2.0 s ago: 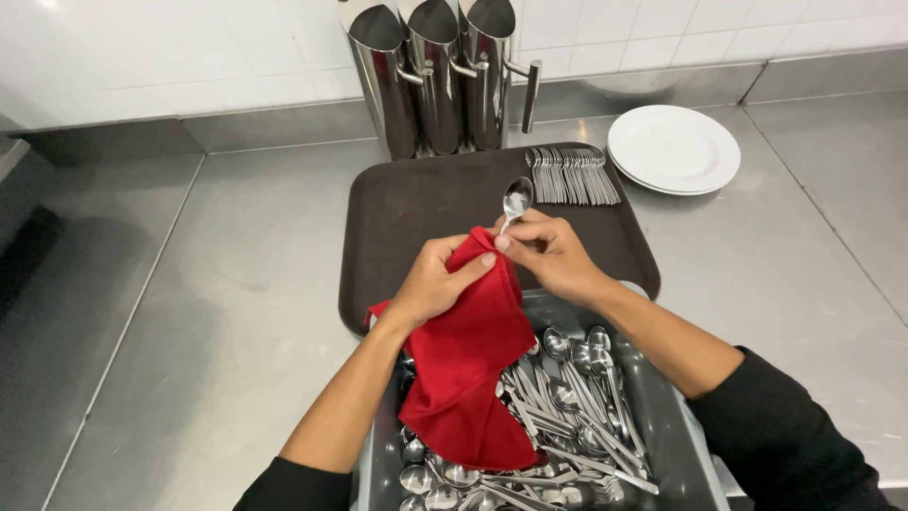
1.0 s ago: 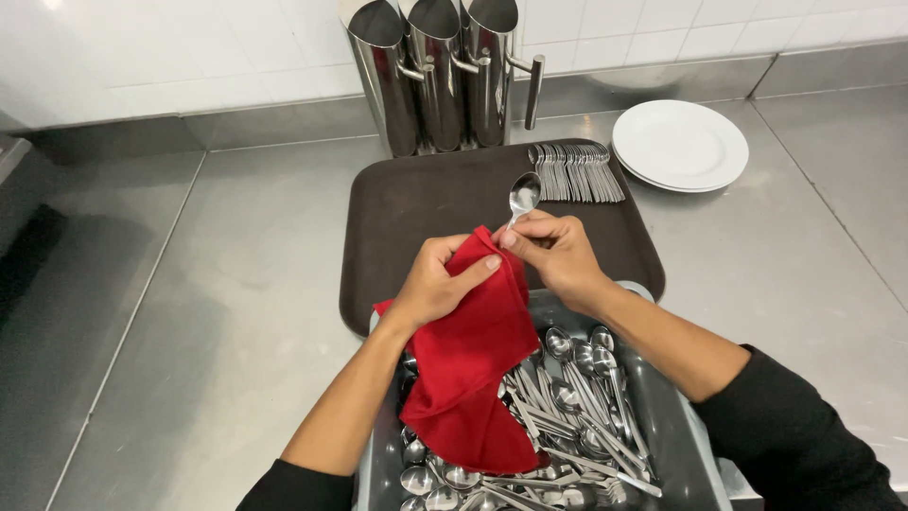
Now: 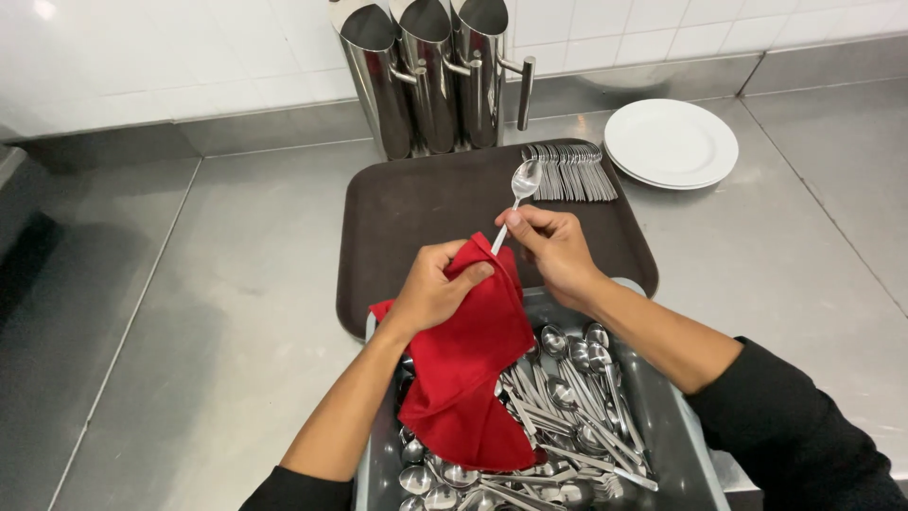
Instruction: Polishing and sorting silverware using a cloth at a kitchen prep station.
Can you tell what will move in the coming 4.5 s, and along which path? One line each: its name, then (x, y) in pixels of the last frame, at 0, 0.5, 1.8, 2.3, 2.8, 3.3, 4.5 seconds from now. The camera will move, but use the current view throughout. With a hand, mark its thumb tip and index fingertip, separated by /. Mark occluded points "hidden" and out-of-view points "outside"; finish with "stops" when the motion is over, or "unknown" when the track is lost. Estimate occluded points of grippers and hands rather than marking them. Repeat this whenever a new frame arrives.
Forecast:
red cloth: (463, 356) (463, 356) (461, 337) (457, 341) (461, 340) (460, 340) (452, 325)
small silver spoon: (512, 212) (520, 210) (516, 210) (539, 167) (527, 173) stops
left hand: (496, 262)/(480, 279) (488, 261)/(469, 285) (433, 222)/(430, 255) (440, 229)/(433, 260) (441, 229)/(433, 261) (442, 231)/(432, 263) (397, 212)/(428, 225)
right hand: (507, 215)/(495, 225) (510, 210)/(503, 218) (510, 206)/(498, 207) (537, 163)/(537, 170) (522, 175)/(535, 167) (519, 173)/(522, 171) (572, 408)/(605, 399)

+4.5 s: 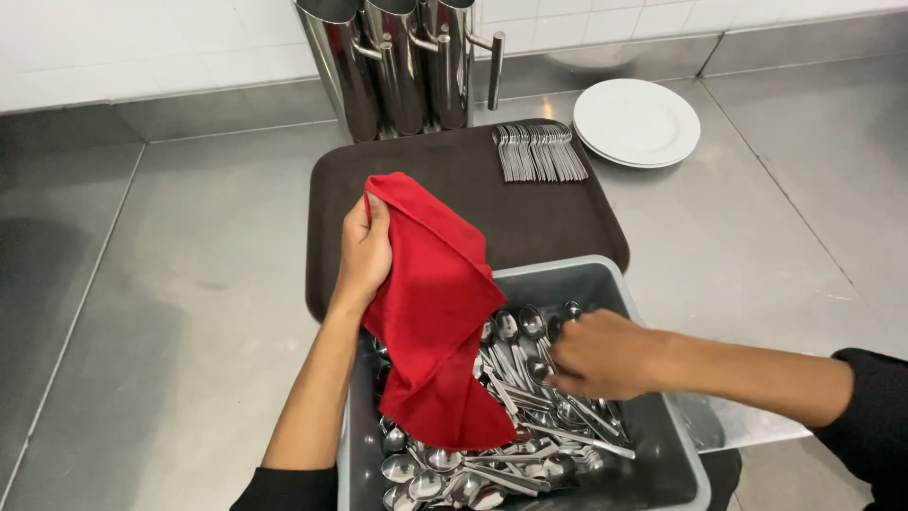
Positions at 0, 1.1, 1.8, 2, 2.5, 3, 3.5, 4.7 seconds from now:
red cloth: (433, 309) (429, 304) (433, 325) stops
small silver spoon: hidden (443, 173) (447, 213) (447, 210) (450, 215) (447, 209) (449, 212) (449, 218)
left hand: (370, 194)/(403, 208) (364, 195)/(396, 190) (417, 212)/(414, 233) (416, 216)/(423, 216) (428, 220)/(440, 221) (417, 218)/(427, 210) (429, 226)/(424, 226) (423, 219)/(425, 229)
right hand: (555, 386)/(586, 375) (434, 173)/(435, 178) (448, 214)/(452, 212) (451, 210)/(460, 209) (454, 208)/(473, 217) (451, 201)/(467, 214) (452, 206)/(463, 215) (447, 210)/(471, 222)

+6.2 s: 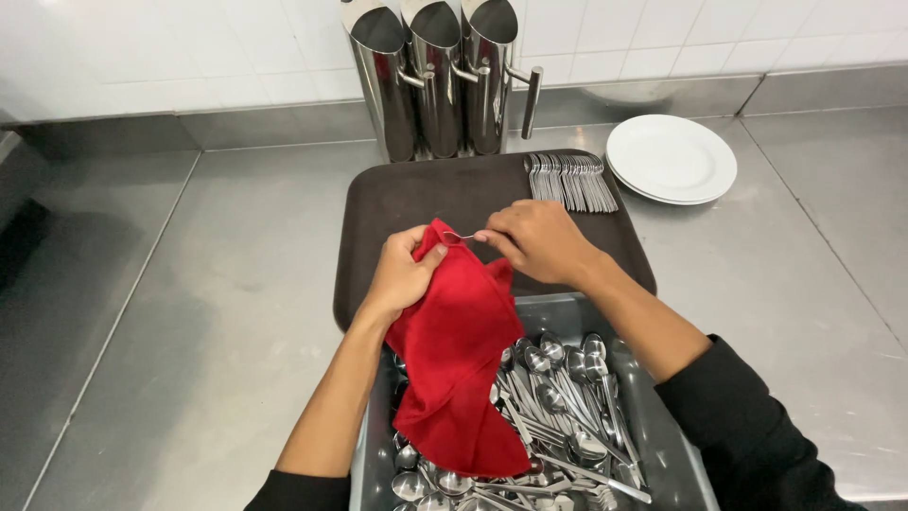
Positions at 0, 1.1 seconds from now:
left hand: (449, 245)/(455, 239) (460, 249)/(446, 266)

